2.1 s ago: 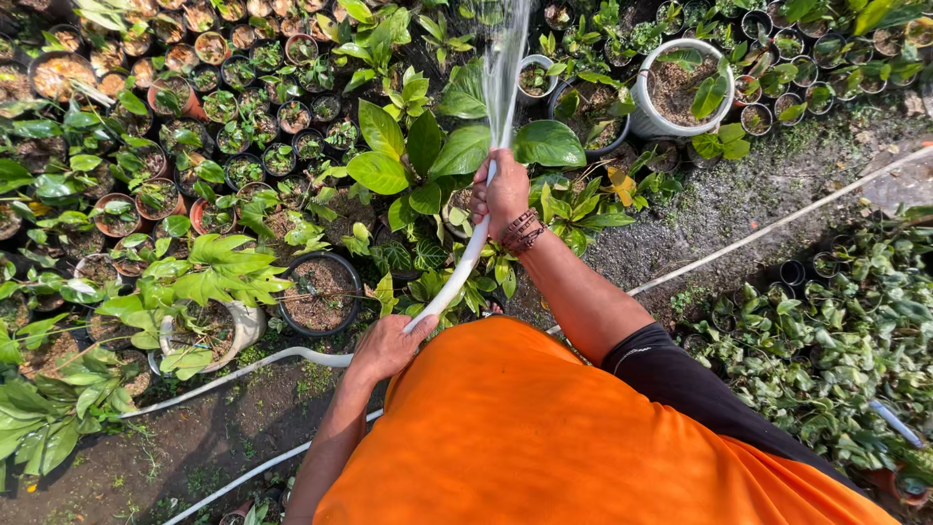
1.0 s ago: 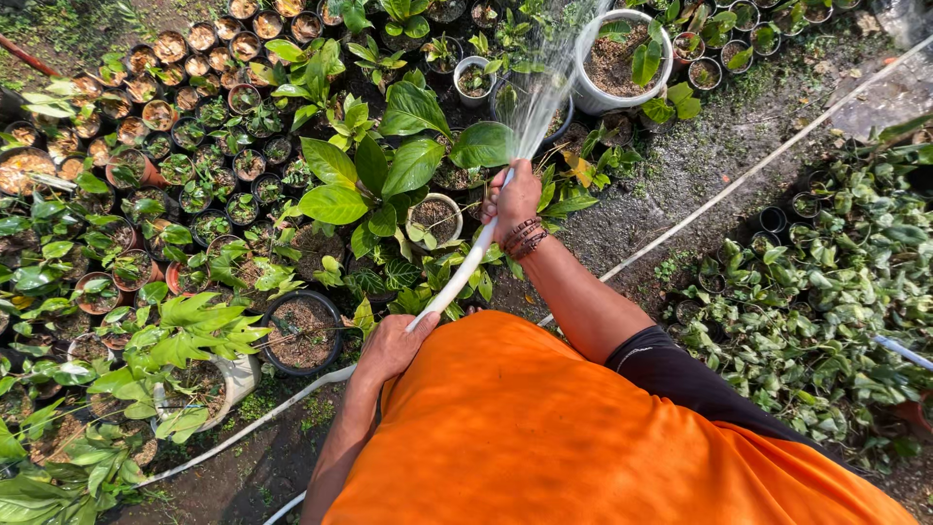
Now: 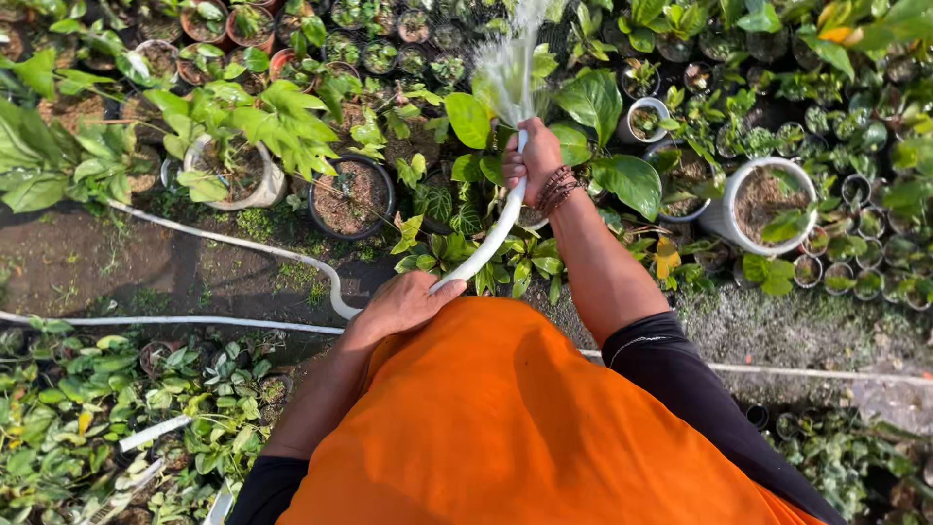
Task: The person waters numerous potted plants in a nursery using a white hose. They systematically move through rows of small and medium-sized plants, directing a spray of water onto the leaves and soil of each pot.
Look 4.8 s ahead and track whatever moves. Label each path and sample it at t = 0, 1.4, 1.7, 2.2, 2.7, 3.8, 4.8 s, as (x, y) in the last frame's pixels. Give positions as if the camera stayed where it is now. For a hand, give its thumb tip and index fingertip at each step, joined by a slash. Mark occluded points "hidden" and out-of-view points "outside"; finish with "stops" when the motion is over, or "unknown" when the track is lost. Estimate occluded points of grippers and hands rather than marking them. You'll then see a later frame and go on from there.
white garden hose: (496, 236) (367, 243) (353, 251) (339, 256) (338, 255) (324, 260) (310, 266)
left hand: (459, 287)/(434, 305) (355, 311)/(342, 345) (334, 318)/(326, 353) (314, 323)/(301, 361) (308, 324)/(301, 358) (308, 334)/(308, 365) (306, 343)/(297, 380)
right hand: (521, 123)/(516, 142) (322, 147)/(330, 165) (314, 171)/(323, 184) (314, 182)/(320, 195) (318, 184)/(324, 195) (280, 194)/(290, 206) (237, 198)/(253, 213)

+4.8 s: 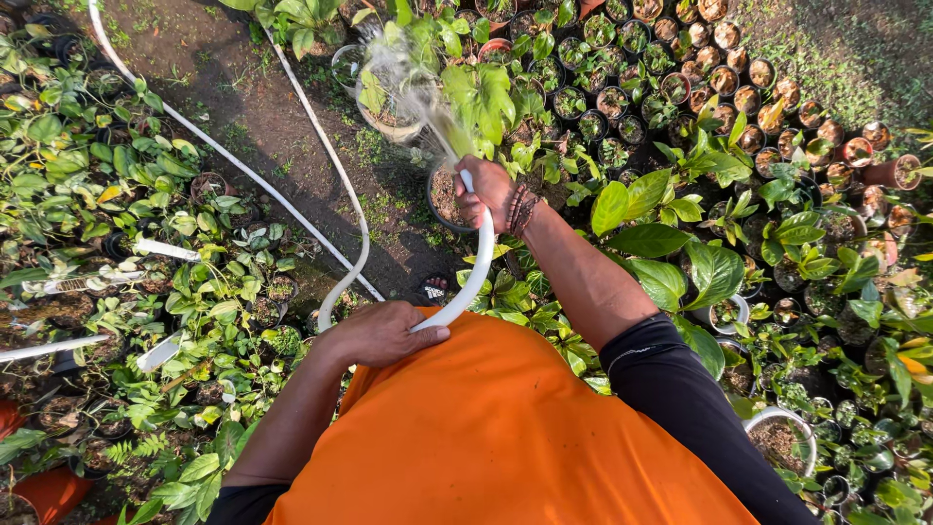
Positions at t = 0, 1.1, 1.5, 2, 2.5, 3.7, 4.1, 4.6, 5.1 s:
white garden hose: (481, 267) (468, 256) (468, 250) (467, 231) (479, 228) (518, 298) (561, 358) (592, 396) (571, 386)
left hand: (446, 332)/(404, 350) (437, 328)/(391, 348) (436, 323)/(393, 340) (434, 296)/(391, 331) (449, 287)/(412, 318) (463, 297)/(433, 301) (508, 330)/(479, 330) (540, 368)/(514, 353) (521, 350)/(492, 339)
right hand: (457, 166)/(464, 189) (441, 147)/(447, 172) (450, 135)/(453, 163) (466, 112)/(459, 142) (494, 108)/(485, 135) (631, 260)/(605, 264) (675, 375)/(652, 370) (714, 434)/(685, 426) (692, 423)/(667, 417)

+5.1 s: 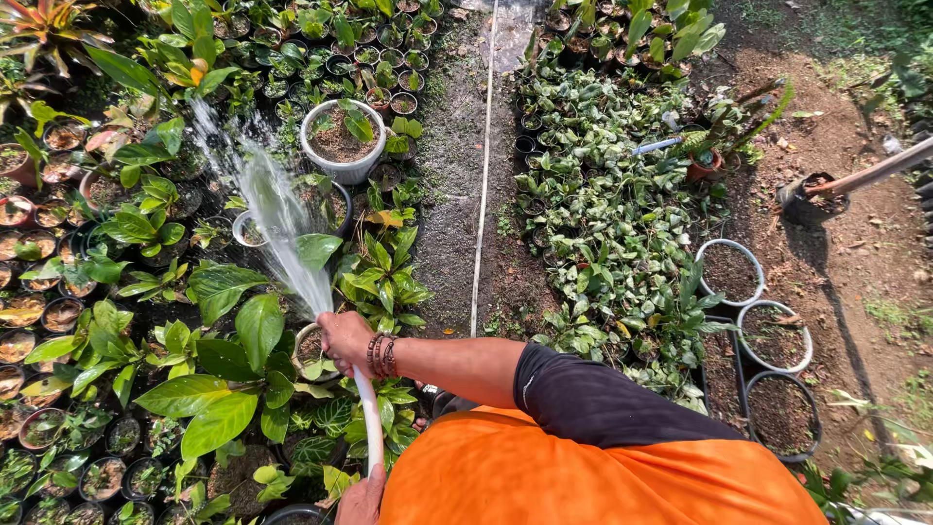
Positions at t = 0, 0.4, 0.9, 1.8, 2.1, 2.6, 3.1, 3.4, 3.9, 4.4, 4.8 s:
white garden hose: (372, 416) (373, 408) (377, 325) (452, 281) (465, 239) (515, 148) (540, 99) (521, 129) (501, 41) (491, 25) outside
left hand: (378, 465)/(390, 493) (377, 458)/(380, 495) (384, 378)/(386, 418) (453, 330)/(451, 373) (468, 288)/(466, 332) (520, 187)/(516, 232) (539, 144)/(529, 189) (522, 170)/(515, 208) (500, 86)/(498, 123) (492, 65)/(492, 99) (508, 38)/(514, 65)
right hand: (320, 320)/(330, 346) (333, 311)/(335, 333) (335, 202)/(340, 235) (416, 165)/(419, 192) (438, 125)/(438, 153) (485, 52)/(495, 74) (484, 35)/(486, 63) (505, 17)/(503, 46) outside outside outside

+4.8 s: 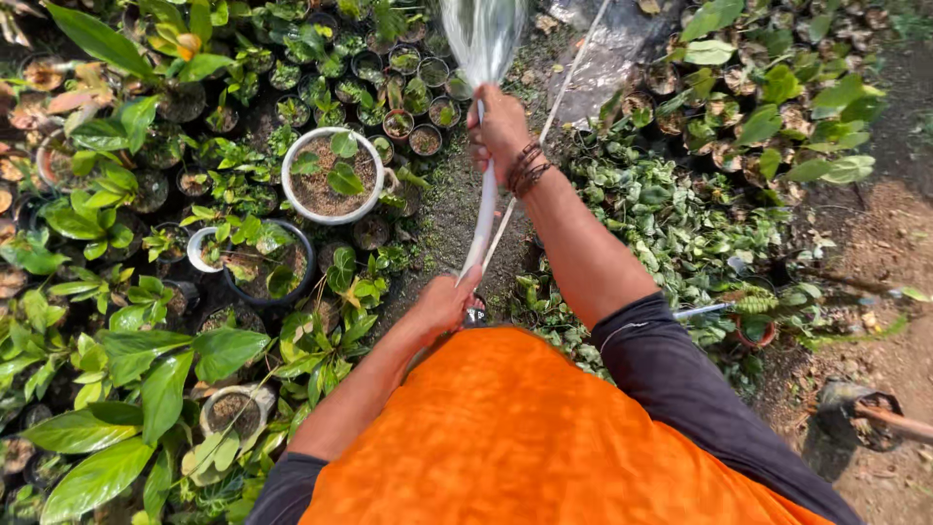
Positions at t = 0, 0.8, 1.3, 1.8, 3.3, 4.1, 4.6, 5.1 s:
white garden hose: (483, 223) (543, 141) (558, 16) outside outside outside outside outside
left hand: (476, 269)/(472, 306) (524, 184)/(509, 223) (543, 61)/(526, 105) outside/(570, 17) outside outside outside outside
right hand: (480, 94)/(476, 123) (561, 30)/(555, 54) outside outside outside outside outside outside

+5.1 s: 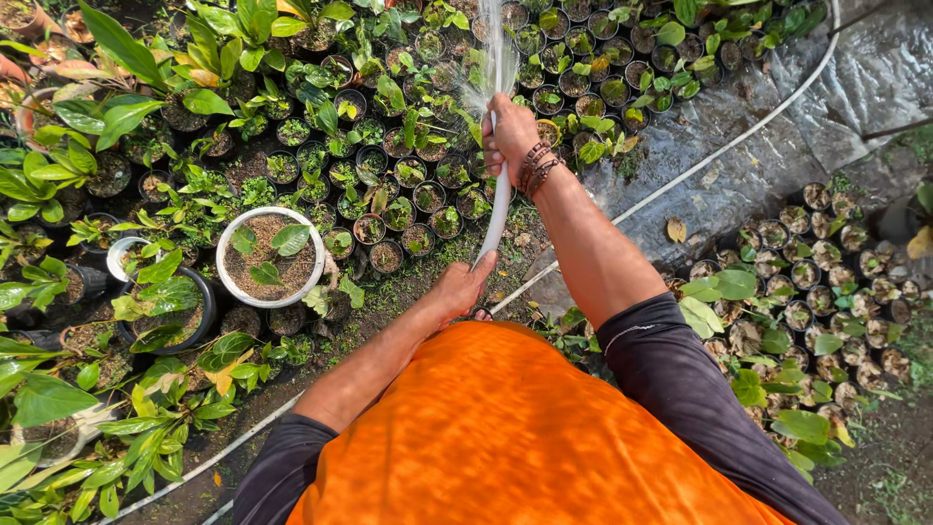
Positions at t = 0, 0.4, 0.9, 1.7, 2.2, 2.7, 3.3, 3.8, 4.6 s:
white garden hose: (499, 213) (490, 213) (487, 212) (489, 216) (496, 222) (490, 235) (498, 259) (523, 272) (589, 225)
left hand: (492, 252)/(478, 293) (486, 252)/(476, 290) (482, 253)/(473, 292) (481, 260)/(467, 300) (486, 266)/(470, 307) (477, 275)/(460, 312) (477, 285)/(456, 321) (494, 296)/(468, 325) (569, 252)/(539, 285)
right hand: (493, 104)/(490, 128) (478, 108)/(478, 130) (474, 105)/(473, 128) (481, 115)/(481, 133) (491, 124)/(489, 143) (494, 149)/(491, 167) (536, 179)/(520, 199) (565, 201)/(550, 218) (647, 137)/(630, 154)

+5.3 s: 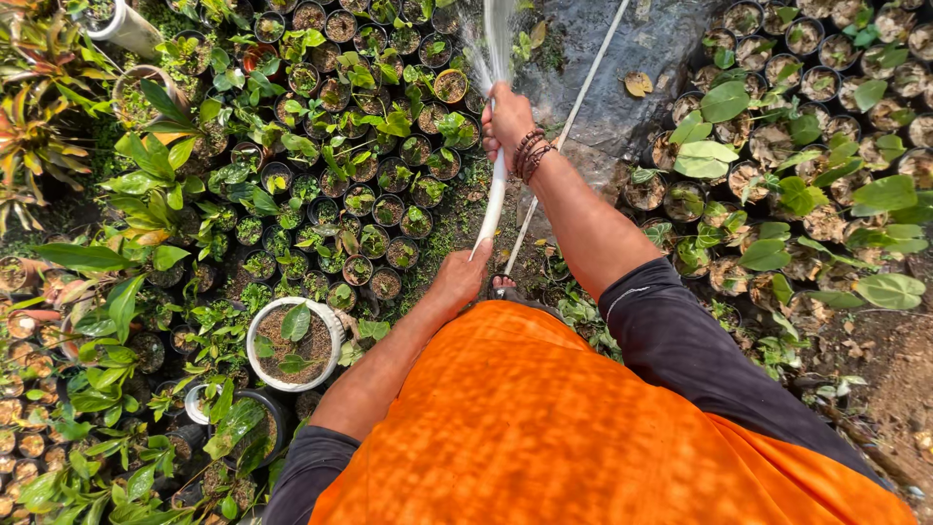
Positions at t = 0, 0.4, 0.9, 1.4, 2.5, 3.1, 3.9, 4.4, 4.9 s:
white garden hose: (496, 198) (464, 209) (447, 213) (434, 219) (420, 227) (434, 241) (437, 249) (484, 286) (487, 311)
left hand: (488, 242)/(481, 279) (466, 249)/(467, 286) (458, 250)/(462, 288) (446, 256)/(452, 290) (435, 265)/(440, 303) (431, 278)/(430, 315) (428, 288)/(421, 327) (451, 319)/(455, 330) (454, 339)/(433, 363)
right hand: (494, 90)/(489, 117) (438, 103)/(439, 131) (400, 109)/(407, 137) (382, 113)/(388, 144) (366, 119)/(373, 151) (428, 129)/(422, 160) (447, 141)/(437, 170) (549, 203)/(528, 220) (564, 236)/(540, 250)

